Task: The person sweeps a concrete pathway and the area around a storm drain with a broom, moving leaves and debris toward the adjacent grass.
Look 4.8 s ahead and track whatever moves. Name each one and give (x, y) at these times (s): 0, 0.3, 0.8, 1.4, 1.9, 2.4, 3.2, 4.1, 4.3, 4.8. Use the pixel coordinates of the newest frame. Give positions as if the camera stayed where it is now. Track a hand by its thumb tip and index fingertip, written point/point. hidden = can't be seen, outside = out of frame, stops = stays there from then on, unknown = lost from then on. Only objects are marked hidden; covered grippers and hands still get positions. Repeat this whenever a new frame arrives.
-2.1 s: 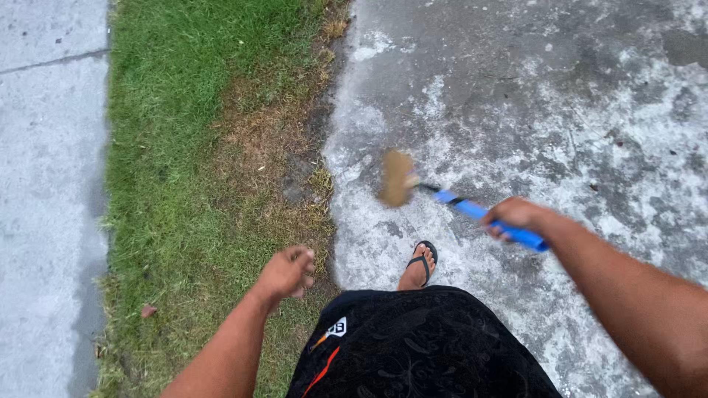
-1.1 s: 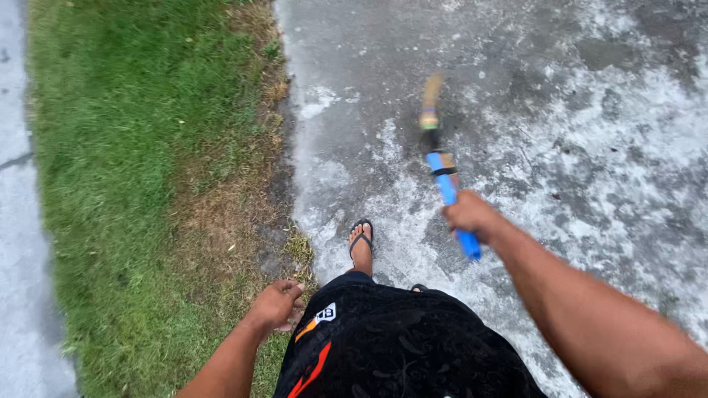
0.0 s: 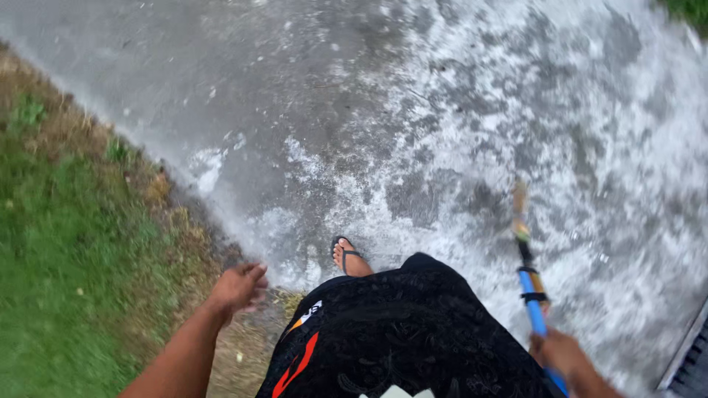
straw broom with blue handle: (531, 285) (504, 240) (503, 200) (507, 116) (639, 119) (480, 15) (340, 14) outside outside outside
left hand: (264, 268)/(263, 270) (263, 249)/(260, 249) (277, 251)/(272, 252) (345, 199)/(332, 202) (392, 147)/(377, 154) (365, 151)/(350, 162) (257, 105)/(254, 118) (298, 52)/(291, 68) (332, 9)/(324, 29) outside
right hand: (532, 331)/(532, 324) (490, 232)/(488, 239) (509, 260)/(504, 247) (489, 127)/(489, 129) (631, 144)/(629, 144) (490, 36)/(490, 37) (342, 27)/(345, 24) outside outside outside/(623, 1)

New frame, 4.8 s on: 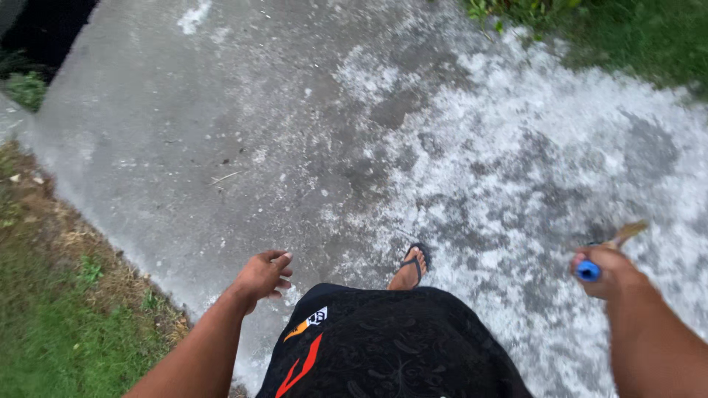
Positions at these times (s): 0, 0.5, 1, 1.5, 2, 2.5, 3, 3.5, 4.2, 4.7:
straw broom with blue handle: (603, 249) (404, 178) (606, 194) (373, 91) (627, 124) (471, 30) (704, 74) (465, 0) outside outside
left hand: (287, 257)/(286, 257) (307, 232)/(303, 236) (300, 183)/(299, 191) (314, 124)/(313, 134) (324, 106)/(321, 117) (398, 55)/(391, 71) (402, 51)/(393, 69) (384, 69)/(380, 84) (290, 61)/(293, 77) (279, 81)/(287, 96)
right hand: (575, 245)/(565, 245) (433, 214)/(435, 219) (589, 196)/(588, 202) (395, 118)/(395, 121) (610, 142)/(609, 147) (494, 55)/(492, 62) (681, 84)/(677, 88) (489, 20)/(487, 29) outside outside

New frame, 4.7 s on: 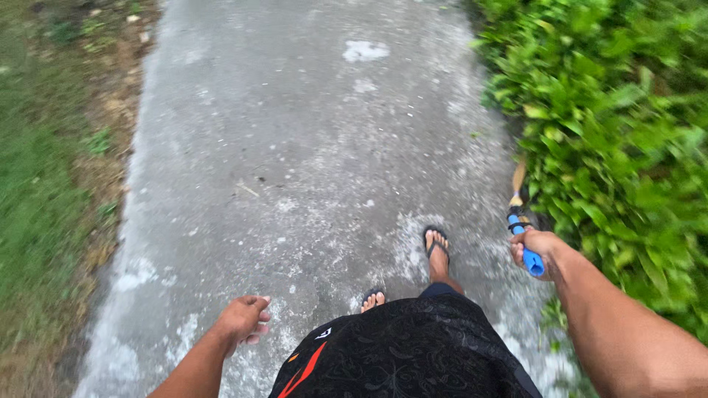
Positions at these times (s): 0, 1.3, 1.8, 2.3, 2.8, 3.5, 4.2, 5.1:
straw broom with blue handle: (519, 224) (503, 78) (478, 110) (429, 130) (523, 271) (420, 74) (432, 32) (394, 253)
left hand: (267, 300)/(269, 305) (364, 241)/(357, 251) (381, 261)/(374, 270) (483, 371)/(483, 374) (579, 354)/(573, 355) (560, 291)/(555, 299) (515, 243)/(507, 256) (478, 335)/(478, 339)
right hand: (505, 238)/(508, 238) (494, 105)/(494, 103) (500, 126)/(497, 131) (436, 132)/(438, 132) (553, 257)/(549, 255) (432, 63)/(434, 68) (443, 20)/(447, 28) (402, 226)/(408, 227)

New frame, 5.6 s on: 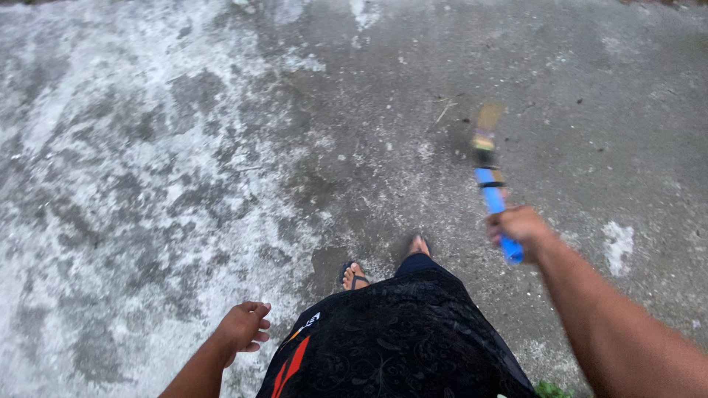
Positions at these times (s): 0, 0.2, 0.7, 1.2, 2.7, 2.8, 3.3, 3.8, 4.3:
straw broom with blue handle: (490, 185) (392, 169) (465, 114) (560, 65) outside outside outside outside outside
left hand: (268, 306)/(267, 310) (275, 265)/(273, 272) (313, 179)/(307, 189) (349, 122)/(339, 133) (279, 4)/(276, 22) outside/(274, 14) outside outside outside
right hand: (492, 220)/(488, 222) (413, 206)/(408, 206) (503, 128)/(497, 138) (550, 103)/(548, 110) outside outside outside outside outside

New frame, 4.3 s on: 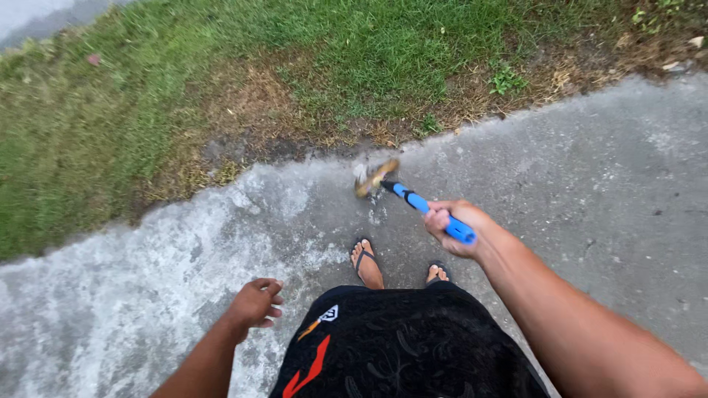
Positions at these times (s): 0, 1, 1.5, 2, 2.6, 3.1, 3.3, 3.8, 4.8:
straw broom with blue handle: (408, 196) (372, 177) (410, 153) (414, 192) (406, 193) (407, 186) (417, 173) (410, 178) (427, 181)
left hand: (281, 284)/(281, 286) (269, 250)/(267, 254) (263, 246)/(261, 249) (266, 236)/(268, 239) (265, 239)/(266, 242) (267, 243)/(268, 248) (265, 242)/(265, 246) (266, 249)/(267, 252) (267, 237)/(267, 241)
right hand: (432, 205)/(431, 212) (401, 187)/(395, 193) (422, 189)/(421, 196) (435, 237)/(430, 241) (438, 235)/(436, 240) (437, 225)/(441, 222) (444, 221)/(450, 218) (440, 232)/(441, 219) (431, 218)/(431, 225)

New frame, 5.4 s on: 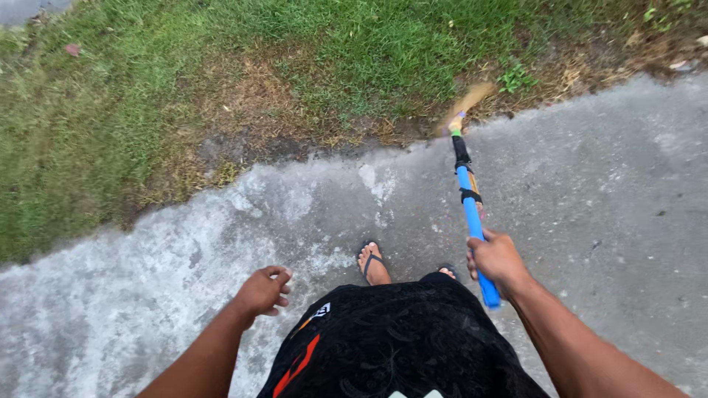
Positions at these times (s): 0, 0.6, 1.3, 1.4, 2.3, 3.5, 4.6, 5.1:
straw broom with blue handle: (469, 196) (494, 181) (555, 139) (566, 128) (648, 179) (358, 223) (464, 243) (707, 253)
left hand: (290, 274)/(287, 275) (288, 258)/(288, 260) (380, 223)/(369, 229) (397, 217)/(386, 220) (426, 211)/(412, 216) (297, 265)/(296, 268) (355, 236)/(346, 238) (473, 210)/(455, 212)
right hand: (469, 241)/(467, 244) (488, 215)/(486, 217) (567, 172)/(568, 182) (576, 153)/(576, 162) (646, 222)/(635, 226) (382, 252)/(383, 256) (490, 262)/(488, 276) (684, 288)/(688, 293)

